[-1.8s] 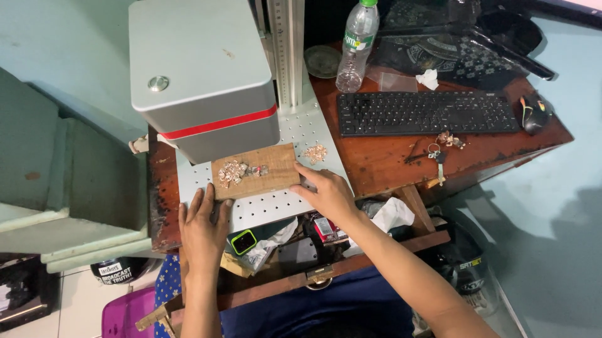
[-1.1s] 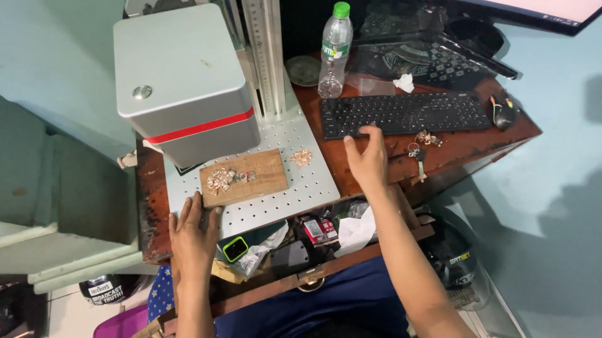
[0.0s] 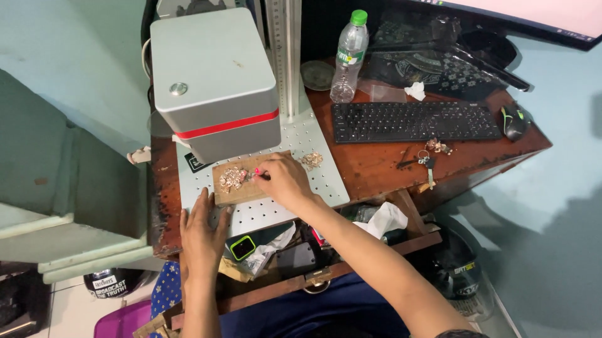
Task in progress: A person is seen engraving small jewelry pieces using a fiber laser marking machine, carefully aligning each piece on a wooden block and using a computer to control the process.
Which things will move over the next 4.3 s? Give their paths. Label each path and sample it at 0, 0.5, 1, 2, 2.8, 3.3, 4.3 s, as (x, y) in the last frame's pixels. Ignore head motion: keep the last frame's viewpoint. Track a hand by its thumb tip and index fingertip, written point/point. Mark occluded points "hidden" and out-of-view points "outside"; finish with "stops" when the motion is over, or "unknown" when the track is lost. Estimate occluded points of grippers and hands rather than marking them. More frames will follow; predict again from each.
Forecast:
small rose-gold jewelry piece: (257, 175) (259, 263) (289, 301) (291, 297) (294, 161) hidden hidden
left hand: (230, 210)/(205, 189) (261, 270)/(261, 253) (285, 305)/(288, 298) (283, 286)/(298, 294) (194, 227)/(202, 221) (192, 225)/(197, 218) (200, 225)/(204, 219)
right hand: (255, 182)/(259, 177) (271, 266)/(269, 242) (292, 307)/(299, 289) (291, 305)/(307, 289) (288, 162)/(285, 156) (277, 166)/(279, 160) (296, 156)/(291, 147)

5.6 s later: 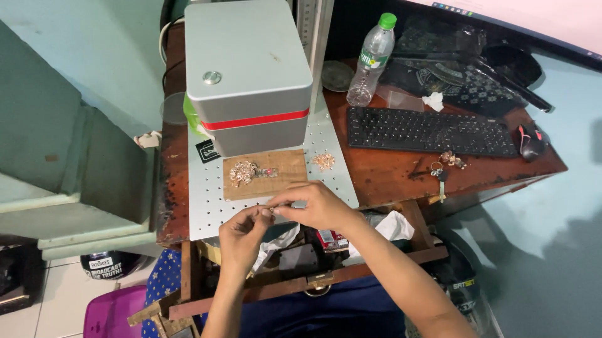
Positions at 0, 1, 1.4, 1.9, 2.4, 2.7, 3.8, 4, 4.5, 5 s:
small rose-gold jewelry piece: (268, 208) (270, 205) (272, 185) (272, 174) stops
left hand: (268, 212)/(272, 210) (270, 207)/(271, 209) (251, 197)/(252, 192) (211, 201)/(219, 198) (212, 202)/(220, 199) (212, 202)/(218, 198) (212, 202)/(218, 198) (214, 201)/(214, 194) (241, 201)/(221, 184) (242, 201)/(223, 184)
right hand: (277, 211)/(267, 202) (275, 205)/(270, 205) (274, 179)/(268, 181) (277, 163)/(265, 172) (276, 163)/(264, 166) (270, 162)/(275, 163) (267, 166)/(272, 168) (272, 155)/(271, 144) (308, 201)/(313, 176) (310, 194)/(312, 177)

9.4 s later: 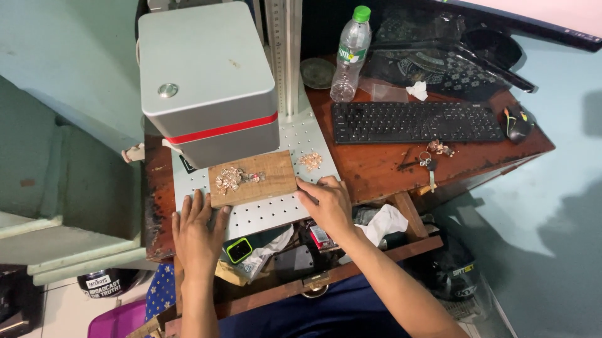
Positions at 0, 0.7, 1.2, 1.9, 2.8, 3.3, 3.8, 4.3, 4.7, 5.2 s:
small rose-gold jewelry piece: (256, 177) (256, 177) (256, 177) (256, 177) (256, 177) (256, 176) (272, 259) (302, 302) (310, 321) (310, 329)
left hand: (227, 209)/(208, 195) (227, 210)/(206, 193) (228, 209)/(207, 193) (227, 209)/(206, 193) (227, 209)/(206, 194) (230, 210)/(208, 195) (271, 260)/(271, 241) (302, 303)/(301, 292) (312, 316)/(308, 310) (312, 326)/(311, 318)
right hand: (299, 196)/(299, 180) (319, 179)/(320, 160) (347, 154)/(380, 126) (349, 155)/(373, 132) (328, 162)/(330, 155) (259, 180)/(261, 176) (271, 256)/(276, 256) (312, 302)/(304, 298) (329, 317)/(314, 318) (329, 325)/(315, 323)

